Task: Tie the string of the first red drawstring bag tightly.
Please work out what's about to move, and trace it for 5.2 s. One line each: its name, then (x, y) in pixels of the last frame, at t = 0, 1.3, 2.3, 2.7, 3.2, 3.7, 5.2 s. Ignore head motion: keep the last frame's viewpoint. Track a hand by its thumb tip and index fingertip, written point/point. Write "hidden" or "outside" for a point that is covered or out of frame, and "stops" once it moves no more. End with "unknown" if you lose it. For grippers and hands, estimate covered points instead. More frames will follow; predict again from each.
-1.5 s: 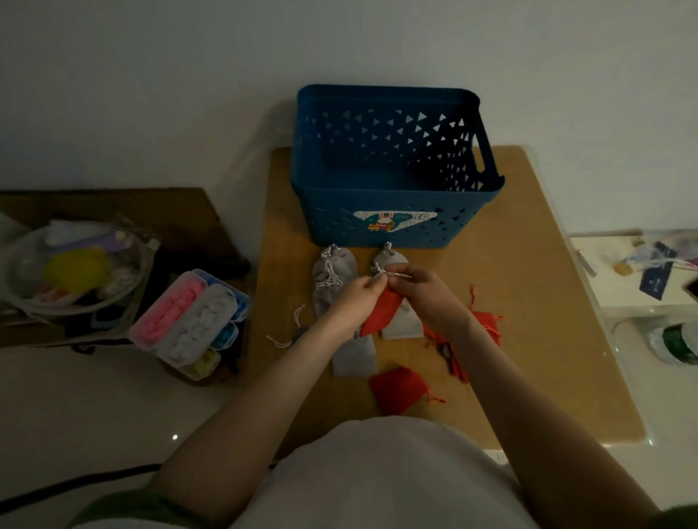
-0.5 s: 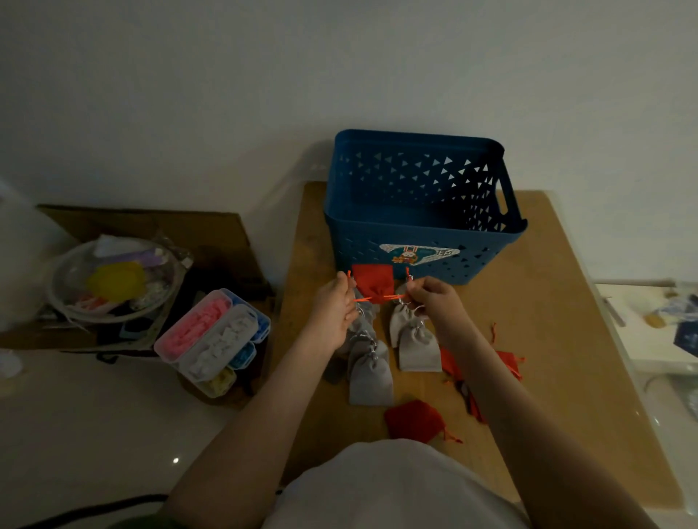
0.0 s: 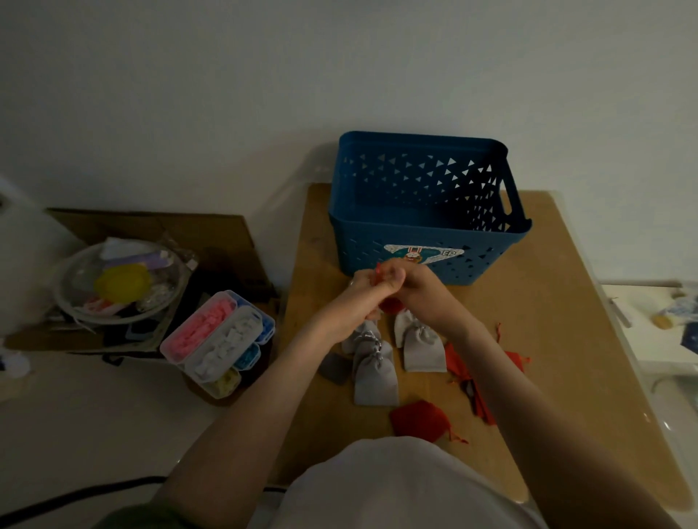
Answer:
red drawstring bag: (389, 304) (383, 314) (393, 316) (389, 309) (403, 301) (380, 317) (366, 312)
left hand: (403, 267)/(397, 281) (368, 268)/(376, 277) (372, 264)/(372, 254) (381, 269)/(380, 266) (368, 279)/(362, 288) (375, 282)/(372, 288) (383, 250)/(379, 258)
right hand: (381, 280)/(371, 277) (365, 295)/(369, 288) (379, 285)/(378, 283) (383, 271)/(379, 279) (424, 255)/(418, 264) (390, 287)/(388, 285) (376, 271)/(368, 277)

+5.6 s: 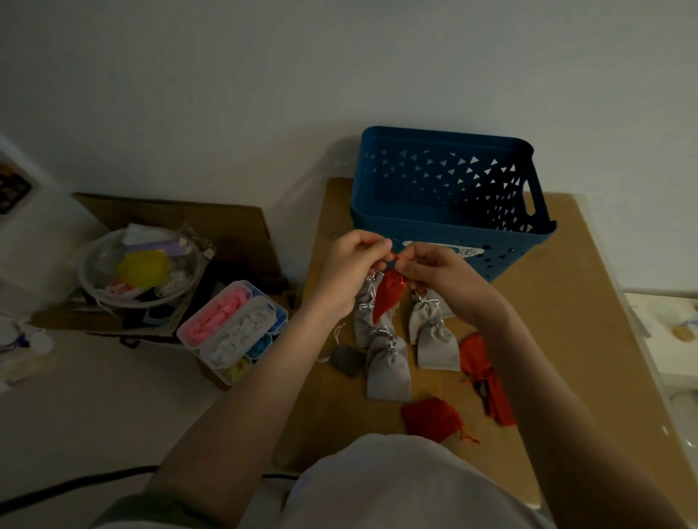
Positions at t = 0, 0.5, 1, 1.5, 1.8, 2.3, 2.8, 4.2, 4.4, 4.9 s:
red drawstring bag: (387, 293) (396, 288) (399, 299) (412, 314) (383, 288) (383, 304) (387, 315) (387, 308) (387, 301) (386, 300)
left hand: (388, 243)/(387, 243) (392, 240)/(398, 246) (395, 257)/(404, 268) (400, 285)/(399, 286) (393, 258)/(391, 258) (397, 264)/(398, 261) (385, 256)/(394, 263) (385, 248)/(389, 270) (383, 246)/(387, 262) (385, 248)/(389, 258)
right hand: (395, 264)/(396, 271) (415, 241)/(398, 249) (394, 249)/(399, 255) (387, 249)/(381, 256) (385, 275)/(386, 278) (388, 287)/(389, 293) (402, 267)/(394, 279) (396, 256)/(395, 256) (386, 253)/(389, 248) (384, 267)/(378, 270)

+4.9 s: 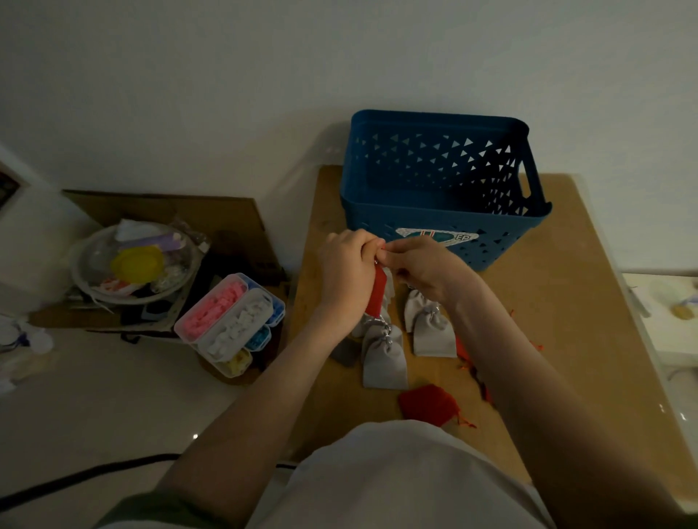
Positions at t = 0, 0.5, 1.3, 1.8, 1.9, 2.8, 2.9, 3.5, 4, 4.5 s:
red drawstring bag: (377, 290) (369, 289) (378, 291) (388, 288) (384, 287) (384, 285) (387, 285) (397, 273) (392, 273) (400, 278)
left hand: (374, 236)/(379, 247) (370, 229)/(376, 247) (376, 238)/(385, 243) (384, 243)/(387, 244) (387, 247)/(389, 245) (384, 238)/(387, 237) (384, 243)/(387, 245) (390, 232)/(389, 235) (390, 235)/(373, 230) (386, 231)/(380, 238)
right hand: (375, 256)/(368, 259) (375, 245)/(373, 253) (381, 246)/(375, 256) (381, 246)/(374, 256) (384, 248)/(379, 256) (392, 234)/(382, 247) (392, 241)/(380, 247) (397, 239)/(392, 240) (398, 239)/(396, 245) (398, 241)/(393, 246)

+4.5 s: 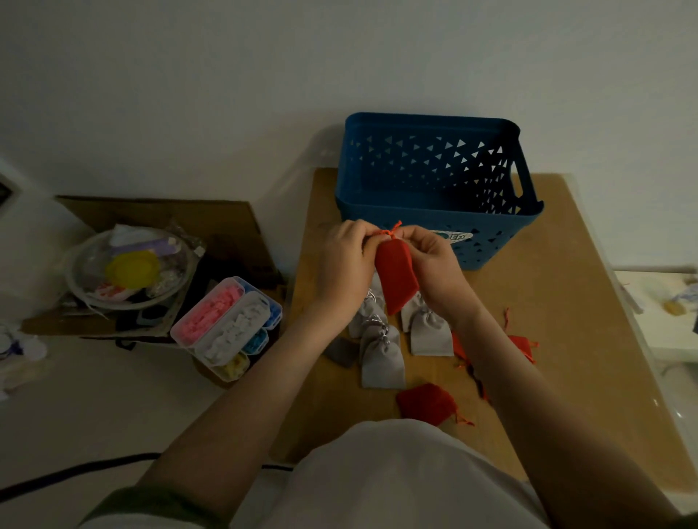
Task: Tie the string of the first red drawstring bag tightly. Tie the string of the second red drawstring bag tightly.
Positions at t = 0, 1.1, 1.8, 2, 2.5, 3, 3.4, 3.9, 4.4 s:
red drawstring bag: (396, 274) (412, 308) (429, 331) (433, 334) (424, 346) stops
red drawstring bag: (425, 402) (425, 402) (425, 402) (425, 406) (420, 363) (400, 311) (388, 285) (390, 274) (390, 266)
left hand: (381, 230)/(375, 238) (403, 269)/(401, 278) (412, 339)/(410, 321) (411, 338)/(411, 332) (430, 339)/(421, 355) (397, 279)/(402, 286) (389, 258)/(388, 258) (383, 234)/(383, 247) (359, 225)/(369, 229)
right hand: (393, 240)/(388, 245) (412, 292)/(410, 288) (428, 358)/(445, 345) (426, 396)/(436, 391) (431, 347)/(433, 348) (413, 291)/(406, 285) (396, 270)/(392, 253) (398, 258)/(395, 243) (407, 248)/(401, 251)

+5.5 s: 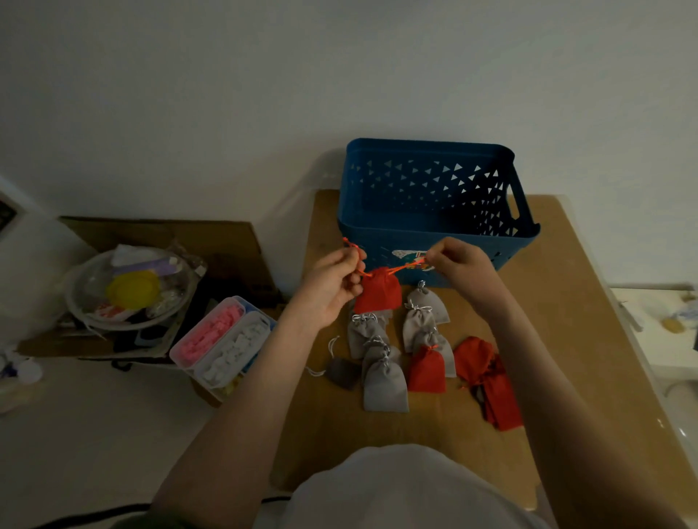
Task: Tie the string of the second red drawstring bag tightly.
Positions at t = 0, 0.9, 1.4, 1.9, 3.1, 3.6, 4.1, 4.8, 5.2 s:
red drawstring bag: (377, 292) (396, 296) (401, 300) (396, 306) (394, 309) (384, 304) (399, 296) (381, 298) (367, 310)
left hand: (356, 254)/(363, 257) (382, 260)/(390, 281) (382, 258)/(389, 277) (382, 253)/(393, 264) (368, 269)/(372, 264) (387, 252)/(387, 249) (394, 256)/(393, 246) (356, 261)/(361, 268) (368, 250)/(352, 272)
right hand: (428, 252)/(428, 264) (382, 265)/(382, 255) (383, 268)/(380, 262) (385, 277)/(381, 267) (381, 271)/(367, 261) (390, 257)/(374, 257) (402, 247)/(390, 247) (415, 254)/(420, 252) (380, 272)/(379, 269)

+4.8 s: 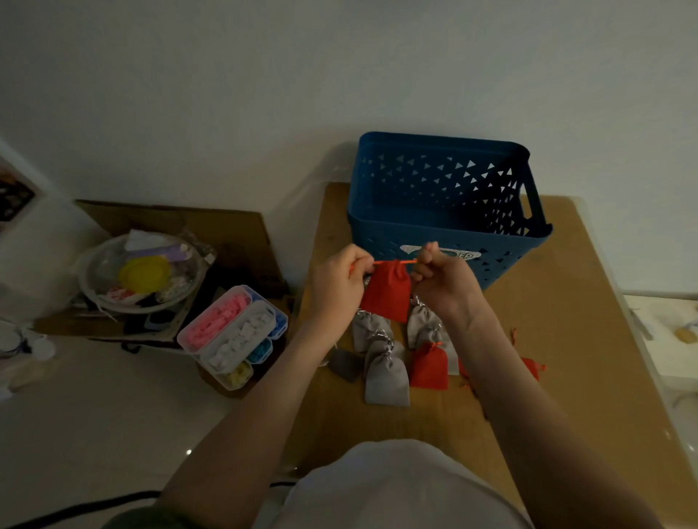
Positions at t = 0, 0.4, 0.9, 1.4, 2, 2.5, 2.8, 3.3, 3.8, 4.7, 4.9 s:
red drawstring bag: (387, 291) (372, 303) (354, 307) (377, 298) (380, 305) (383, 298) (369, 287) (377, 285) (380, 297) (380, 288) (375, 290)
left hand: (364, 253)/(368, 261) (376, 243)/(359, 264) (387, 243)/(386, 264) (383, 239)/(383, 254) (380, 260)/(375, 270) (377, 260)/(369, 268) (371, 241)/(377, 243) (366, 230)/(381, 231) (376, 238)/(383, 247) (372, 234)/(385, 241) (376, 239)/(380, 244)
right hand: (423, 249)/(428, 247) (387, 265)/(386, 262) (374, 271)/(369, 276) (387, 251)/(385, 259) (375, 255)/(379, 254) (372, 247)/(374, 252) (362, 255)/(366, 264) (375, 256)/(378, 267) (387, 246)/(384, 259) (378, 242)/(383, 229) (376, 247)/(373, 231)

